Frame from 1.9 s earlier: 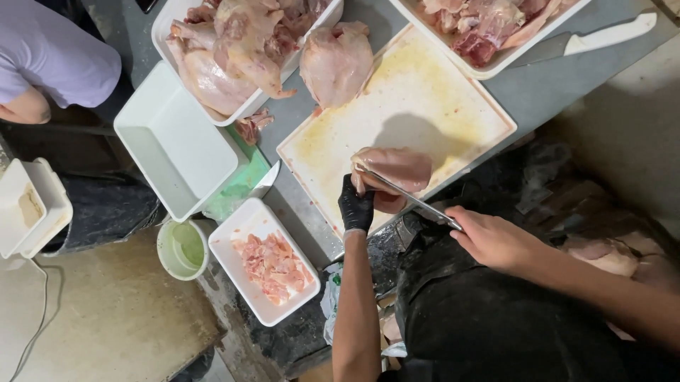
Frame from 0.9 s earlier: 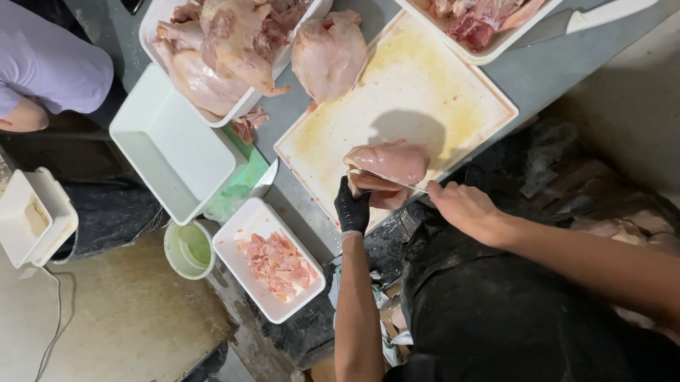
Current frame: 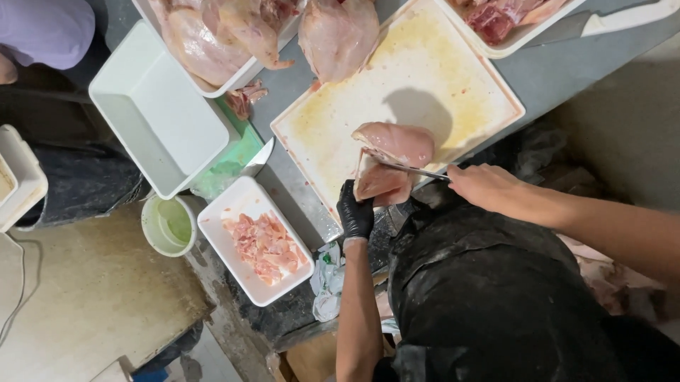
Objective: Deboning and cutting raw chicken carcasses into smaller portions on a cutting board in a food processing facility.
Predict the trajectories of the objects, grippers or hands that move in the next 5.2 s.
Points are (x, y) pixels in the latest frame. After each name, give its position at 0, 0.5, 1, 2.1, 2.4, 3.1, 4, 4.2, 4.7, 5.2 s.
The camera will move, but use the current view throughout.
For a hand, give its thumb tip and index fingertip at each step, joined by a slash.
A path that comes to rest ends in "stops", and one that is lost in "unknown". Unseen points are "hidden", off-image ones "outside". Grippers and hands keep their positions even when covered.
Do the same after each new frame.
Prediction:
large chef's knife: (428, 174) (425, 177) (434, 181) (435, 195) (438, 190) (439, 183) (421, 160) (419, 150) (423, 178) (421, 177)
bone-in chicken breast carcass: (397, 145) (390, 148) (388, 143) (374, 119) (374, 119) (388, 132) (390, 122) (391, 124) (385, 139) (384, 140)
boneless chicken breast fillet: (380, 184) (379, 191) (378, 195) (329, 188) (341, 160) (331, 176) stops
left hand: (375, 187)/(363, 183) (372, 200)/(362, 201) (370, 200)/(359, 200) (336, 204)/(320, 207) (357, 166)/(327, 146) (379, 150)/(380, 148) (378, 157)/(377, 156) (380, 164)/(378, 161) (375, 180)/(377, 176) (377, 181)/(379, 184)
right hand: (454, 187)/(451, 175) (451, 187)/(446, 176) (460, 191)/(453, 183) (456, 216)/(476, 217) (458, 224)/(468, 209) (470, 206)/(463, 186) (440, 168)/(450, 168) (437, 155)/(460, 156) (454, 195)/(445, 176) (478, 176)/(438, 169)

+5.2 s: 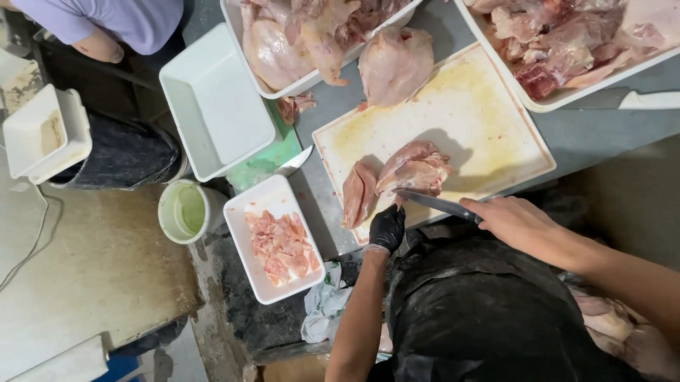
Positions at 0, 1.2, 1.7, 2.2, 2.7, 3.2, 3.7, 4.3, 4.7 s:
large chef's knife: (448, 208) hidden hidden (480, 191) (517, 198) (514, 173) (534, 181) (526, 168) (506, 212)
bone-in chicken breast carcass: (415, 170) (410, 174) (410, 174) (410, 174) (417, 173) (420, 163) (454, 132) (457, 128) (389, 117)
boneless chicken breast fillet: (358, 193) (358, 193) (358, 193) (358, 193) (358, 193) (358, 193) (358, 193) (358, 193) (380, 170)
small chicken trimming: (398, 201) hidden (253, 240) hidden hidden hidden hidden hidden hidden
left hand: (401, 207)/(401, 211) (364, 213)/(361, 204) (254, 252)/(233, 240) (421, 219)/(406, 207) (435, 195)/(422, 186) (412, 178)/(407, 178) (429, 173)/(426, 149) (433, 166)/(403, 129) (376, 175)/(362, 167)

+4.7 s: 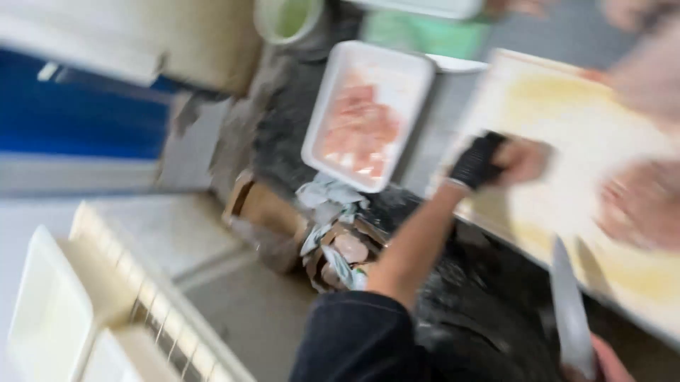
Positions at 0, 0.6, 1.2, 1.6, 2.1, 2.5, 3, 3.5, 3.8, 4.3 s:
large chef's knife: (572, 318) (596, 162) (560, 165) (528, 156) (535, 154) (572, 269) (568, 233) (556, 213) (541, 222) (522, 234)
boneless chicken breast fillet: (518, 161) (543, 161) (536, 155) (532, 144) stops
chicken tenderloin strip: hidden hidden (514, 131) (478, 116) (437, 104) (559, 181) (547, 185) (561, 184) (561, 184) (568, 184)
left hand: (512, 162)/(508, 141) (498, 143)/(500, 137) (526, 129)/(523, 131) (503, 109)/(494, 120) (456, 109)/(458, 98) (554, 198)/(568, 150) (542, 199)/(555, 168) (561, 200)/(566, 164) stops
right hand: (563, 371)/(576, 328) (530, 214)/(520, 210) (546, 198)/(552, 215) (527, 181)/(544, 194) (532, 183)/(543, 188) (544, 300)/(561, 299) (560, 265)/(577, 243) (536, 241)/(564, 223) (523, 250)/(551, 230) (505, 262)/(532, 243)

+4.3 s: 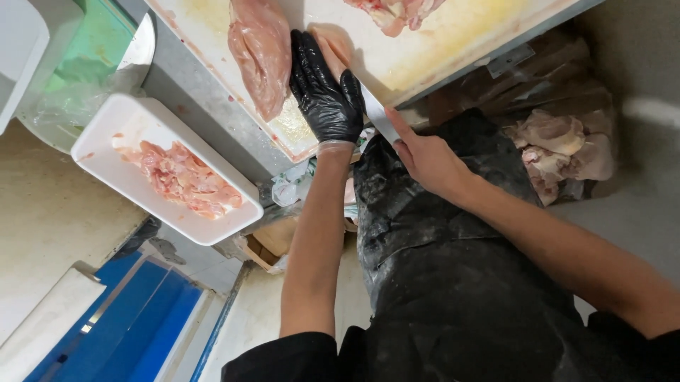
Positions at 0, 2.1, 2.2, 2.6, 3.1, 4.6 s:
large chef's knife: (377, 114) hidden hidden hidden (439, 145) outside
bone-in chicken breast carcass: (393, 11) (393, 11) (393, 11) (393, 11) (393, 11) outside
chicken tenderloin strip: (334, 49) outside outside hidden hidden hidden
left hand: (346, 70)/(307, 38) outside outside unknown

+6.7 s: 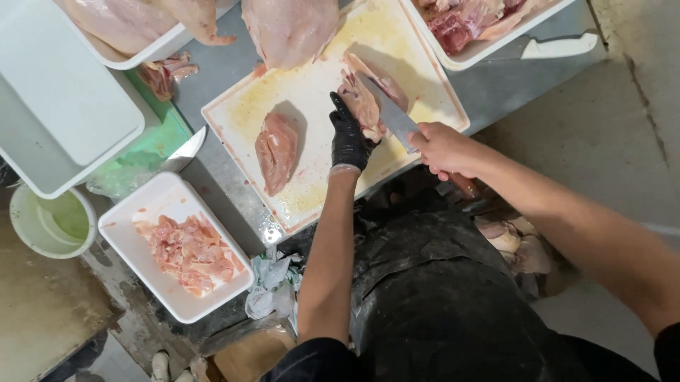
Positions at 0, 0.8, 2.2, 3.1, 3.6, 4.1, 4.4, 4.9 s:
large chef's knife: (399, 122) (422, 134) (411, 148) (446, 164) (444, 174) (410, 119) (443, 134) (444, 128)
bone-in chicken breast carcass: (372, 100) (372, 104) (366, 104) (366, 104) (382, 121) (385, 102) (381, 104) (385, 100)
left hand: (355, 131)/(347, 96) (363, 118)/(349, 113) (337, 130)/(336, 144) (350, 124)/(320, 89) (385, 157)/(378, 145) (388, 136)/(380, 122) (385, 129)/(377, 113) (393, 128)/(388, 116)
right hand: (412, 133)/(417, 146) (445, 152)/(458, 166) (434, 155)/(446, 164) (463, 196)/(477, 201) (459, 207)/(468, 199) (423, 152)/(433, 140) (464, 164)/(479, 167) (463, 157)/(479, 162)

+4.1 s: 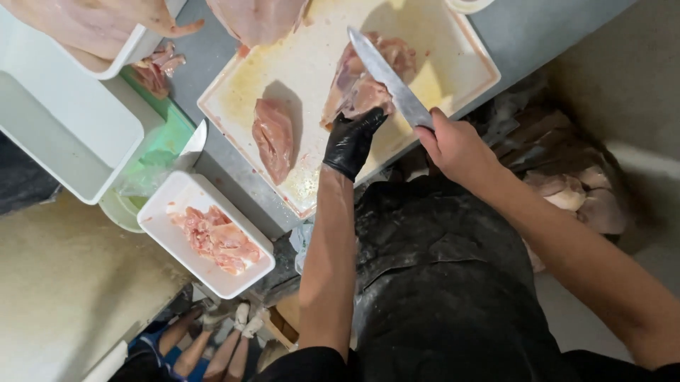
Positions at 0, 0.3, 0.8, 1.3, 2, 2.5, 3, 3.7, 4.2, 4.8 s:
large chef's knife: (402, 95) (444, 109) (445, 101) (423, 78) (432, 84) (407, 90) (412, 77) (419, 55) (417, 113) (443, 161)
bone-in chicken breast carcass: (370, 79) (363, 84) (369, 77) (364, 70) (340, 66) (345, 64) (353, 63) (342, 75) (349, 66) (336, 84)
small chicken trimming: hidden hidden hidden hidden hidden hidden hidden hidden (362, 124) (208, 232)
left hand: (382, 116)/(372, 100) (374, 111)/(365, 91) (384, 107)/(381, 91) (390, 87)/(375, 74) (358, 82)/(350, 65) (363, 82)/(355, 67) (378, 74)/(370, 64) (383, 118)/(359, 97) (377, 116)/(374, 125) (231, 229)/(224, 223)
right hand: (417, 136)/(434, 117) (471, 145)/(493, 146) (469, 137)/(492, 141) (444, 105)/(457, 118) (458, 96)/(478, 109) (424, 104)/(444, 114) unknown

